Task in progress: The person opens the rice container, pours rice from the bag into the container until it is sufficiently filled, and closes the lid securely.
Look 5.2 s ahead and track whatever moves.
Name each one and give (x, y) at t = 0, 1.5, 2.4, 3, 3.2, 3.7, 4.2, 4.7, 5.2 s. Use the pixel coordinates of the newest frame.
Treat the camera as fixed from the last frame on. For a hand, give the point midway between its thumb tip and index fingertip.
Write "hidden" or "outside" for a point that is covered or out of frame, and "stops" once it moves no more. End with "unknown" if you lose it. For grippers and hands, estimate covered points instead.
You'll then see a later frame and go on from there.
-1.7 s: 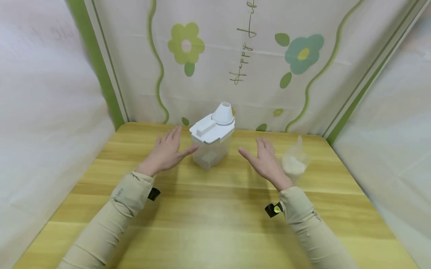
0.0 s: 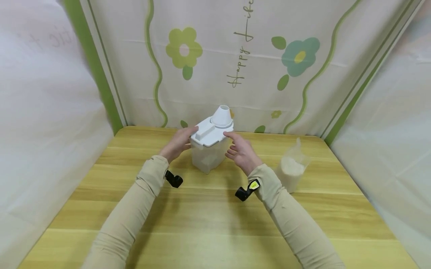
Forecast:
clear rice container with white lid: (211, 141) (216, 152) (219, 162) (221, 168) stops
left hand: (198, 129) (206, 148) (208, 161) (209, 168) (211, 170) stops
right hand: (230, 137) (227, 150) (230, 160) (230, 167) stops

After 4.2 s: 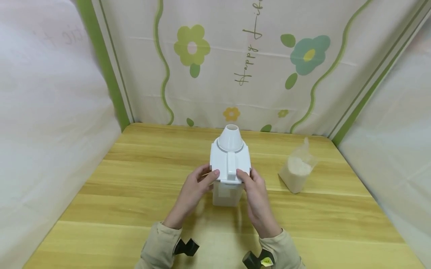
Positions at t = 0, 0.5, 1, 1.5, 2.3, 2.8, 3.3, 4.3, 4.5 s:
left hand: (217, 169) (217, 169) (217, 170) (215, 169) (211, 154) stops
right hand: (238, 168) (237, 169) (238, 169) (238, 169) (239, 153) stops

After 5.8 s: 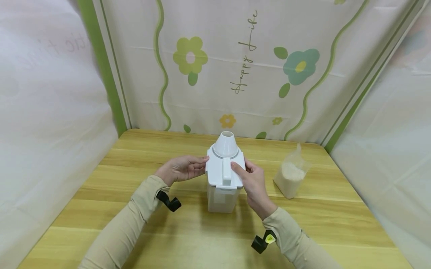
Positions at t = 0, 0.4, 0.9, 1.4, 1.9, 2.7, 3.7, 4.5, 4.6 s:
left hand: (208, 160) (208, 161) (208, 160) (208, 160) (208, 160) (208, 160) (205, 155) (217, 178) (218, 180)

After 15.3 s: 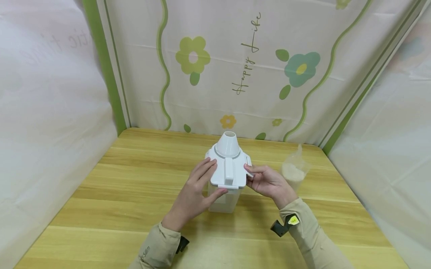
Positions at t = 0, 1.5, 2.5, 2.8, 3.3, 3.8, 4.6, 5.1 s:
right hand: (243, 167) (240, 156) (238, 151) (237, 151) (239, 151) (239, 153) (242, 158) (241, 169)

